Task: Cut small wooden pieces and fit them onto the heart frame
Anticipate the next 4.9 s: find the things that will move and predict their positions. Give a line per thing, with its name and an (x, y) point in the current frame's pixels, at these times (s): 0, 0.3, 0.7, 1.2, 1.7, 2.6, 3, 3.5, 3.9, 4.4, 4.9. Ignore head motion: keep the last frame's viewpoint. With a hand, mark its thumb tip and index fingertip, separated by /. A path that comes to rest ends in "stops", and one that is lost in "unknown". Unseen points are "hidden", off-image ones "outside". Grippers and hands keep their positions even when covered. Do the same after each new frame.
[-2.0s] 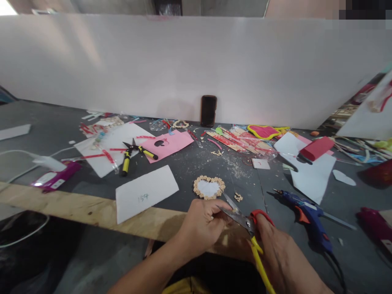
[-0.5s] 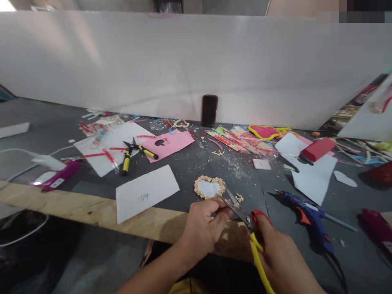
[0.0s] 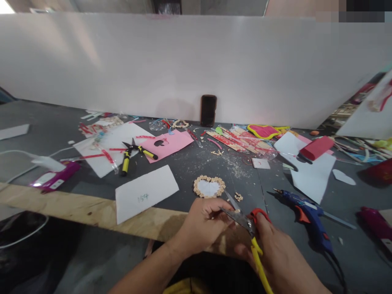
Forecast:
scissors with red and yellow handles: (252, 228) (251, 225) (251, 225) (252, 228) (252, 224) (251, 223) (252, 228) (250, 225) (250, 223) (250, 229) (256, 214)
thin wooden stick: (227, 204) (227, 204) (232, 209) (233, 210) (232, 208) (229, 206) (228, 205) (228, 205) (228, 206) (233, 210) (226, 200)
left hand: (230, 218)/(236, 226) (232, 209)/(236, 219) (228, 213)/(238, 220) (230, 216)/(238, 227) (227, 214)/(236, 220) (227, 210)/(234, 222) (225, 227)/(233, 235) (230, 209)/(235, 212) (231, 209)/(235, 221) (233, 216)/(233, 225) (230, 202)/(232, 209)
right hand: (246, 240)/(249, 228) (259, 231)/(250, 222) (240, 246)/(249, 220) (259, 239)/(248, 222) (242, 249)/(253, 225) (239, 244)/(252, 225) (246, 247)/(253, 229) (256, 239)/(246, 223) (241, 246)/(251, 229) (248, 240)/(249, 227) (257, 223)/(259, 218)

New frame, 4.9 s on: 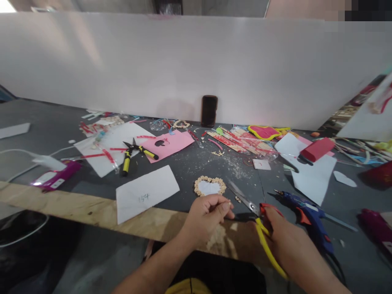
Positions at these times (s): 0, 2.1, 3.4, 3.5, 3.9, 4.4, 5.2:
scissors with red and yellow handles: (257, 216) hidden hidden hidden (276, 216) (270, 211) (254, 213)
thin wooden stick: (227, 201) hidden (224, 161) (235, 180) (242, 191) (232, 174) (230, 179)
left hand: (231, 203)/(233, 210) (201, 126)/(202, 123) (220, 158)/(224, 160) (230, 178)/(236, 181) (241, 190)/(244, 194) (236, 175)/(233, 179) (229, 180)/(231, 181)

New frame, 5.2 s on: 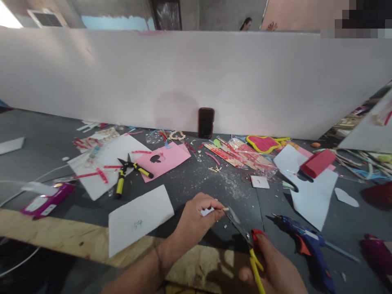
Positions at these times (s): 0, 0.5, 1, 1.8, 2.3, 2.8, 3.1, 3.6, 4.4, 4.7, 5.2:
scissors with red and yellow handles: (250, 243) (247, 246) (249, 249) (244, 250) (247, 247) (248, 250) (247, 251) (248, 251) (250, 249) (252, 250) (252, 253)
thin wooden stick: (224, 210) (223, 217) (232, 216) (227, 225) (230, 223) (233, 230) (230, 230) (230, 230) (232, 228) (234, 229) (235, 233)
left hand: (222, 211)/(225, 211) (227, 218)/(230, 224) (230, 218)/(232, 220) (230, 225)/(234, 235) (231, 224)/(232, 233) (230, 232)/(237, 242) (233, 233)/(235, 245) (231, 228)/(236, 239) (235, 229)/(239, 239) (236, 229)/(240, 236) (231, 234)/(240, 241)
right hand: (242, 264)/(248, 244) (239, 259)/(241, 245) (240, 258)/(234, 249) (243, 263)/(241, 243) (244, 260)/(242, 242) (234, 282)/(245, 250) (244, 266)/(243, 250) (238, 271)/(245, 251) (254, 263)/(247, 244) (243, 265)/(249, 252) (236, 285)/(249, 252)

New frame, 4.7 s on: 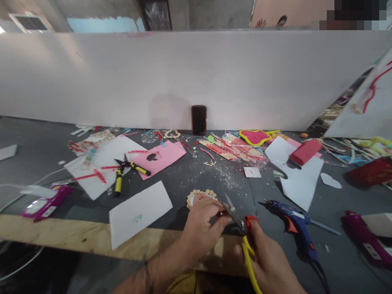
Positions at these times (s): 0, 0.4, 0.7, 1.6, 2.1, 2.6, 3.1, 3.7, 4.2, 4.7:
scissors with red and yellow handles: (244, 230) (244, 233) (244, 236) (245, 234) (246, 233) (246, 234) (245, 237) (245, 217) (240, 212) (198, 178)
thin wooden stick: (227, 212) (228, 215) (227, 216) (228, 218) (226, 216) (228, 216) (226, 218) (223, 206) (213, 212) hidden
left hand: (228, 211)/(232, 217) (224, 217)/(232, 221) (226, 218)/(233, 223) (227, 218)/(234, 227) (228, 218)/(234, 225) (224, 218)/(233, 222) (227, 223)/(232, 229) (222, 210)/(223, 213) (214, 217)/(214, 219) (184, 182)/(187, 191)
right hand: (237, 244)/(242, 233) (231, 261)/(242, 233) (238, 250)/(241, 234) (233, 260)/(244, 237) (254, 249)/(244, 229) (234, 258)/(244, 236) (241, 249)/(239, 238) (246, 230)/(246, 224) (240, 217)/(241, 211) (196, 187)/(195, 176)

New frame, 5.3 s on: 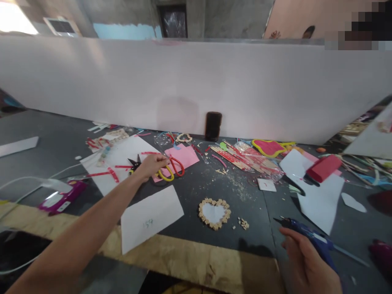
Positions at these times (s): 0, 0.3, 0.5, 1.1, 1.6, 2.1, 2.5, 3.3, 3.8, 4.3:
left hand: (174, 162)/(169, 164) (179, 168)/(177, 170) (220, 201)/(220, 204) (241, 218)/(243, 223) (256, 197)/(252, 197) (265, 170)/(263, 172) (266, 168)/(265, 170) (215, 218)/(219, 224) (194, 226)/(198, 230) (197, 229)/(201, 235)
right hand: (285, 242)/(278, 231) (294, 257)/(289, 247) (287, 255)/(281, 248) (277, 255)/(269, 247) (276, 257)/(272, 248) (274, 257)/(270, 248) (274, 255)/(270, 247) (247, 215)/(248, 217) (250, 189)/(248, 190) (244, 224)/(240, 222)

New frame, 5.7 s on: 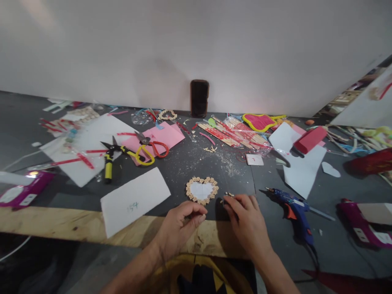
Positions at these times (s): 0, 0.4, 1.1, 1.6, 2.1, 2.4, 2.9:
small cut wooden piece: (228, 209) (212, 217) (218, 218) (210, 212) (202, 212) (196, 207) (167, 213)
left hand: (201, 215)/(205, 214) (211, 218)/(212, 218) (221, 218)/(216, 215) (212, 213)/(208, 209) (203, 211)/(200, 209) (194, 209)/(195, 205) (163, 213)/(169, 213)
right hand: (229, 205)/(224, 198) (236, 207)/(232, 207) (237, 221)/(228, 213) (224, 213)/(217, 207) (223, 211)/(217, 209) (241, 196)/(238, 195) (175, 161)/(172, 157)

